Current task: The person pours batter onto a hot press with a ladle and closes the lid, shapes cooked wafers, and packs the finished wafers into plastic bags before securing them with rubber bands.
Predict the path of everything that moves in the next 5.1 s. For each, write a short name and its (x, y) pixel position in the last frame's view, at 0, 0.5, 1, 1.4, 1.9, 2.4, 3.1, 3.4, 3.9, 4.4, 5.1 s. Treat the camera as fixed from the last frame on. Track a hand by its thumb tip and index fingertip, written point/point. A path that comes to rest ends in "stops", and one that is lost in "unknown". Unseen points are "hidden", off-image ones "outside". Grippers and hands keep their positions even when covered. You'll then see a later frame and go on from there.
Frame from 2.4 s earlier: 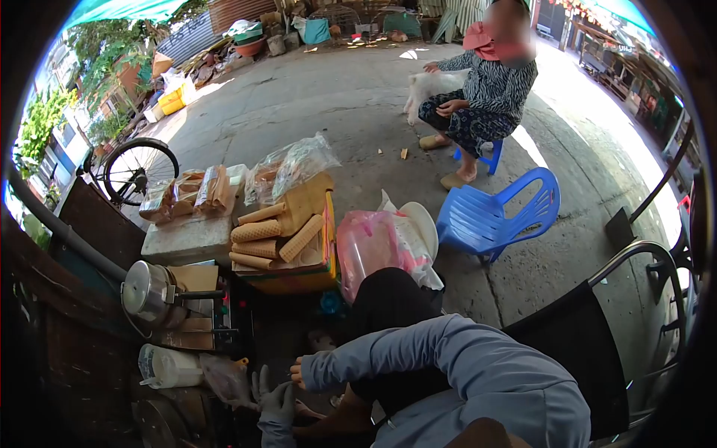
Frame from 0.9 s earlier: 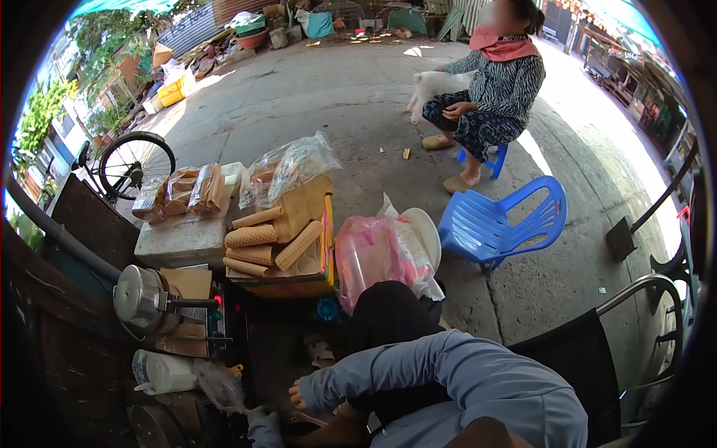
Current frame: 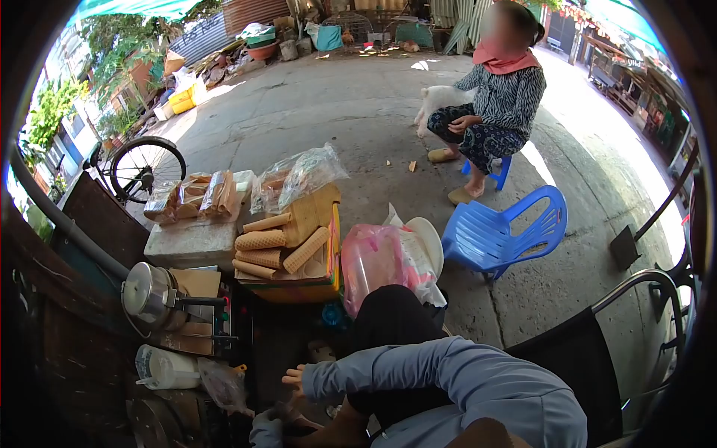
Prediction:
clear plastic bag of wafers: (294, 414) (298, 407) (303, 407) (300, 406) (299, 405) (300, 407) (305, 406) (308, 407) (309, 407) (308, 409) (304, 410)
left hand: (276, 418)/(274, 413) (272, 417)/(273, 411) (280, 416)/(280, 403) (280, 413)/(279, 402) (283, 414)/(280, 404) (282, 414)/(281, 407) (282, 417)/(280, 405) (285, 409)/(284, 399) (283, 409)/(281, 399) (281, 413)/(279, 404) (279, 419)/(277, 412)
right hand: (302, 395)/(299, 391) (308, 390)/(304, 383) (301, 383)/(299, 379) (306, 385)/(305, 381) (300, 387)/(308, 384) (324, 390)/(318, 386) (309, 387)/(309, 383) (308, 382)/(309, 380) (309, 384)/(305, 381) (302, 381)/(296, 375) (301, 388)/(302, 384)

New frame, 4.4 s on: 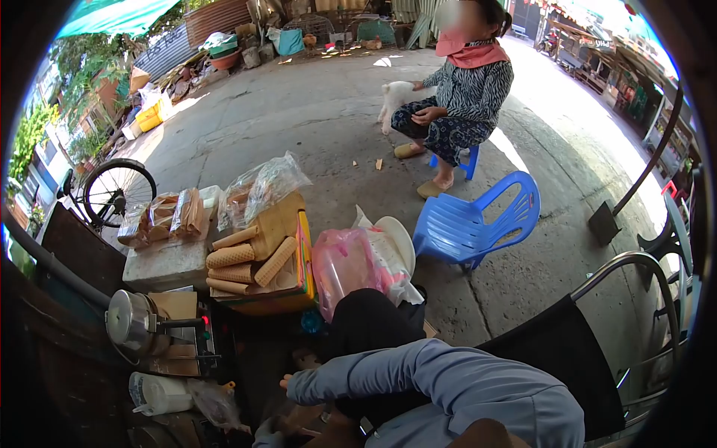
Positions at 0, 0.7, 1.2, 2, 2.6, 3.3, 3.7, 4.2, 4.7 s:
clear plastic bag of wafers: (300, 419) (296, 420) (292, 420) (297, 419) (297, 414) (266, 410) (220, 409) (217, 422) outside
folded half-moon wafer: (276, 261) (276, 261) (276, 261) (276, 261) (276, 261) (276, 262) (265, 262) (160, 288) (237, 421)
left hand: (274, 425)/(271, 416) (273, 432)/(271, 425) (272, 432)/(269, 424) (275, 431)/(273, 424) (273, 430)/(268, 415) (258, 428)/(246, 407) (205, 427)/(194, 396) (170, 417)/(166, 389) (195, 436)/(191, 404)
right hand: (290, 392)/(284, 386) (288, 400)/(288, 396) (292, 400)/(287, 395) (290, 395)/(287, 392) (293, 391)/(286, 387) (271, 273)/(259, 262) (268, 267)/(260, 262) (172, 326)/(130, 298) outside/(216, 447)

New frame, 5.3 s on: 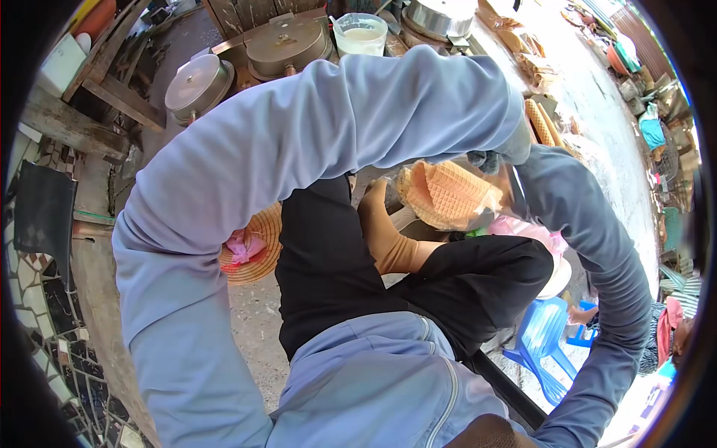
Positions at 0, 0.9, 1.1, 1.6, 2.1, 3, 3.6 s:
clear plastic bag of wafers: (454, 195) (435, 226) (460, 243) (476, 195) (475, 182) (484, 188) (434, 196)
folded half-moon wafer: (540, 123) (540, 123) (540, 123) (540, 123) (534, 115) (582, 141) (458, 183)
left hand: (516, 161)/(530, 155) (477, 199)/(512, 185) (466, 212)/(506, 189) (425, 196)/(464, 168) (427, 188)/(466, 168) (466, 177)/(487, 153) (476, 147)/(506, 129)
right hand: (514, 199)/(510, 170) (467, 229)/(465, 224) (455, 232)/(456, 227) (552, 100)/(551, 106) (539, 123)/(545, 118) (589, 157)/(579, 119) (505, 201)/(486, 149)

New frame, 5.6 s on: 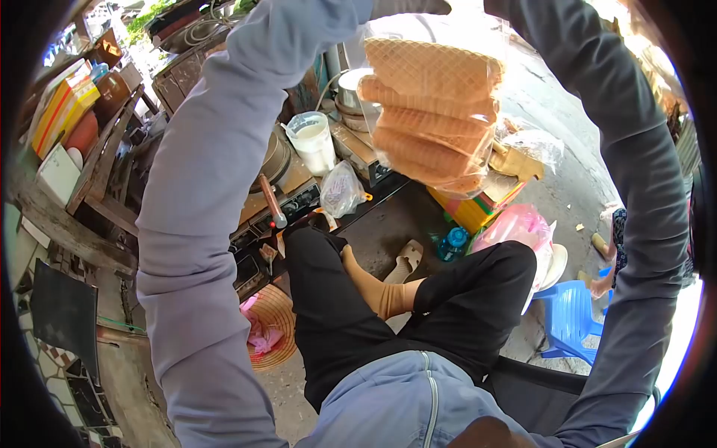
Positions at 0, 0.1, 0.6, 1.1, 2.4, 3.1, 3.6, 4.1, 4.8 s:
clear plastic bag of wafers: (431, 112) (435, 112) (449, 107) hidden (424, 120) (415, 127) (423, 130) (416, 148) (414, 176)
folded half-moon wafer: (431, 69) (435, 73) (451, 86) hidden (422, 111) (418, 115) (422, 122) (417, 141) hidden
left hand: (452, 7)/outside (457, 5)/outside (482, 33)/(470, 25) unknown

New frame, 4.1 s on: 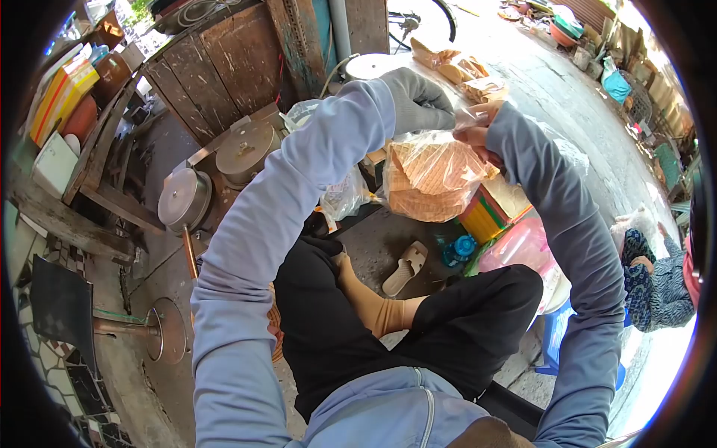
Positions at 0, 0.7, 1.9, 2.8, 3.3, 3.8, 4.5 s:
clear plastic bag of wafers: (432, 171) (426, 201) (415, 250) (417, 236) (417, 239) stops
left hand: (447, 123)/(443, 119) (445, 163)/(436, 154) (332, 202)/(327, 198) (419, 256)/(411, 252) (425, 261)/(422, 262) (425, 267)/(422, 269) (418, 272)/(413, 272)
right hand: (453, 134)/(464, 140) (448, 168)/(451, 170) (423, 250)/(424, 251) (415, 237)/(413, 237) (412, 239)/(413, 239) (410, 243)/(409, 237) (406, 247)/(407, 238)

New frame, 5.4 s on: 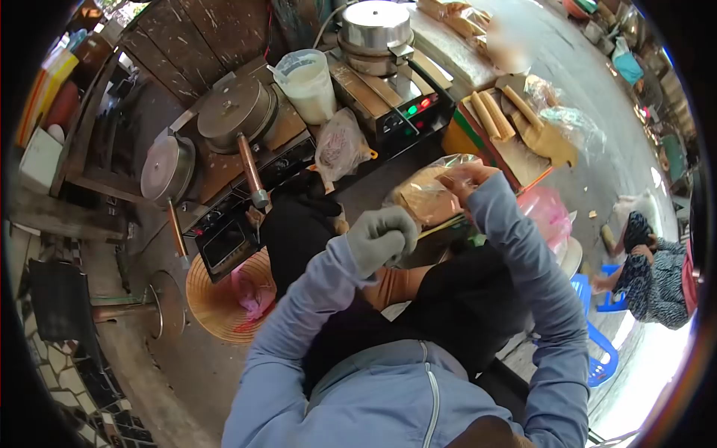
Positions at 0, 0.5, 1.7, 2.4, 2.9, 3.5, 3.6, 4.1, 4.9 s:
clear plastic bag of wafers: (435, 193) (515, 190) (510, 177) (467, 293) (486, 186) (445, 189) (433, 192) (445, 213) (447, 221)
left hand: (402, 247)/(408, 245) (315, 125)/(366, 135) (508, 114)/(516, 115) (504, 55)/(517, 21) (517, 227)/(527, 193) (431, 243)/(438, 227) (430, 240)/(436, 230) (433, 238)/(425, 225) (413, 257)/(422, 238)
right hand: (452, 183)/(446, 180) (572, 231)/(583, 219) (530, 102)/(534, 103) (529, 151)/(540, 147) (488, 145)/(492, 145) (435, 205)/(430, 201) (433, 206)/(428, 202) (442, 225)/(448, 216) (426, 253)/(432, 235)

